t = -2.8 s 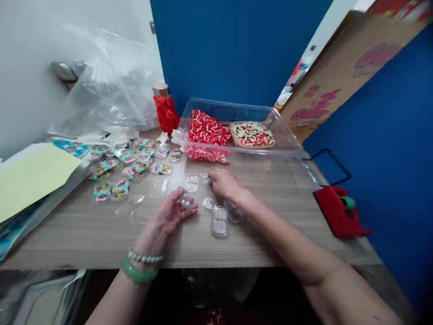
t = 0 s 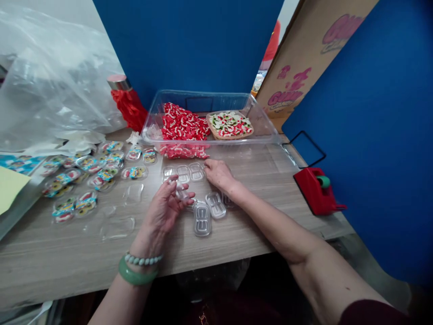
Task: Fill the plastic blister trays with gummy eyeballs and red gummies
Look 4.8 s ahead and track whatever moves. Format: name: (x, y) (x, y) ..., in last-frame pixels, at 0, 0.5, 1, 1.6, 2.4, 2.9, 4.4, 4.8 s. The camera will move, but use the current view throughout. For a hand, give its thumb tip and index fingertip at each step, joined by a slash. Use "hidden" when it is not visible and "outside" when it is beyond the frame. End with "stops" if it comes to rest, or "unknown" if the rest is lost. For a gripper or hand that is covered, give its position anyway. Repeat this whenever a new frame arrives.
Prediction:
stack of clear blister trays: (181, 191) (184, 193) (188, 190) (187, 191) (201, 187) (201, 189) hidden hidden
stack of clear blister trays: (229, 200) (229, 200) (229, 200) (229, 200) (229, 200) (229, 200) (227, 196) (234, 217)
left hand: (181, 182)/(178, 177) (192, 187)/(185, 173) (193, 182)/(187, 174) (192, 181)/(186, 177) (212, 180)/(201, 175) (210, 182)/(201, 176) (199, 210)/(194, 204) (234, 210)/(226, 190)
right hand: (208, 169)/(204, 171) (188, 199)/(192, 197) (215, 175)/(212, 174) (218, 170)/(212, 170) (240, 169)/(235, 169) (232, 171)/(227, 171) (235, 195)/(230, 188) (233, 212)/(225, 205)

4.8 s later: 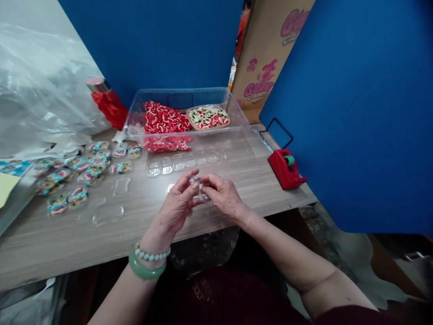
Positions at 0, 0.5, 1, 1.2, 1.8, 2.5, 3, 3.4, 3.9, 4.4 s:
stack of clear blister trays: (201, 190) (210, 187) (217, 170) (218, 167) (215, 164) (222, 160) (217, 164) (226, 165) stops
clear blister tray: hidden hidden hidden hidden hidden (226, 159) (238, 150) stops
left hand: (201, 184)/(198, 171) (214, 186)/(206, 171) (223, 167)/(215, 158) (224, 165)/(217, 156) (218, 157)/(210, 155) (225, 156)/(218, 153) (223, 158)/(214, 156) (232, 162)/(222, 158) (231, 158)/(227, 154) (229, 160)/(223, 155)
right hand: (205, 188)/(198, 184) (212, 194)/(213, 194) (221, 173)/(222, 172) (222, 170)/(223, 167) (230, 151)/(226, 155) (229, 161)/(225, 158) (242, 150)/(236, 150) (226, 170)/(223, 167) (231, 167)/(228, 163) (235, 164)/(233, 162)

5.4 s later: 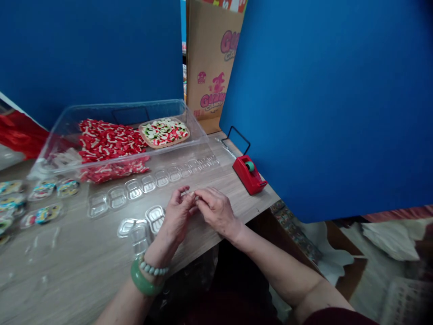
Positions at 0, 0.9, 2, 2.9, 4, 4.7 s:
stack of clear blister trays: (156, 218) (146, 229) (170, 253) (182, 229) (190, 221) (171, 220)
clear blister tray: hidden hidden hidden (209, 193) (216, 176) (214, 177)
left hand: (196, 190)/(189, 185) (127, 240)/(123, 233) (176, 230)/(170, 221) (184, 214)/(175, 208) (183, 215)/(182, 204) (179, 214)/(172, 202)
right hand: (201, 198)/(193, 196) (168, 221)/(167, 216) (180, 231)/(173, 229) (210, 201)/(203, 200) (224, 178)/(222, 175) (178, 223)/(181, 222)

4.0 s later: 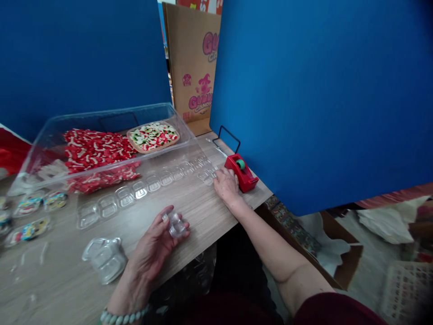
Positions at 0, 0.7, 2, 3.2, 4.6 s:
stack of clear blister trays: (176, 225) (159, 223) (151, 224) (151, 230) (147, 241)
left hand: (172, 219)/(172, 209) (168, 219)/(162, 207) (158, 218)/(153, 207) (154, 221)/(151, 213) (149, 218)/(151, 217)
right hand: (215, 179)/(214, 176) (168, 228)/(170, 226) (161, 222)/(156, 220) (182, 198)/(178, 198) (183, 193)/(181, 195)

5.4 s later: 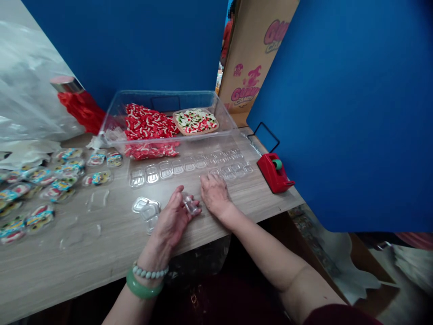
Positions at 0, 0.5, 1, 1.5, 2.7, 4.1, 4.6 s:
stack of clear blister trays: (190, 204) (180, 198) (178, 203) (173, 204) (167, 209) hidden hidden
stack of clear blister trays: (153, 218) (153, 218) (153, 218) (153, 218) (153, 218) (114, 237) (92, 248)
stack of clear blister trays: (141, 206) (141, 206) (141, 206) (141, 206) (141, 206) (129, 212) (122, 237)
clear blister tray: hidden hidden (192, 189) (190, 177) (191, 181) stops
clear blister tray: hidden hidden hidden hidden (177, 183) (165, 189) (165, 189)
left hand: (187, 192)/(185, 187) (187, 195)/(179, 186) (181, 196)/(175, 190) (173, 195)/(168, 189) (165, 201)/(159, 196) (103, 256)/(104, 231) (122, 240)/(126, 228)
right hand: (205, 184)/(201, 183) (185, 207)/(184, 209) (190, 197)/(187, 195) (184, 190)/(181, 191) (173, 196)/(170, 195) (137, 219)/(135, 209) (138, 235)/(129, 228)

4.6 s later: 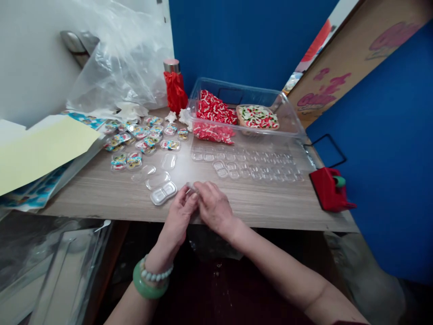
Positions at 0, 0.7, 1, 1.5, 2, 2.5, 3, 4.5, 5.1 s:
stack of clear blister trays: (191, 192) (198, 189) (188, 189) (189, 190) (189, 192) (190, 191) (194, 196) (177, 198) (180, 193)
clear blister tray: hidden hidden hidden (196, 183) (205, 171) stops
left hand: (198, 194)/(193, 187) (203, 188)/(196, 178) (196, 186)/(191, 178) (193, 183)/(187, 178) (189, 186)/(186, 180) (192, 189)/(188, 181) (195, 190)/(191, 182) (179, 188)/(177, 186) (181, 184)/(178, 183)
right hand: (200, 196)/(193, 189) (202, 198)/(200, 192) (197, 196)/(195, 190) (203, 186)/(198, 183) (202, 180)/(201, 181) (202, 177)/(199, 179) (217, 181)/(213, 177) (191, 179)/(189, 179) (185, 200)/(183, 203)

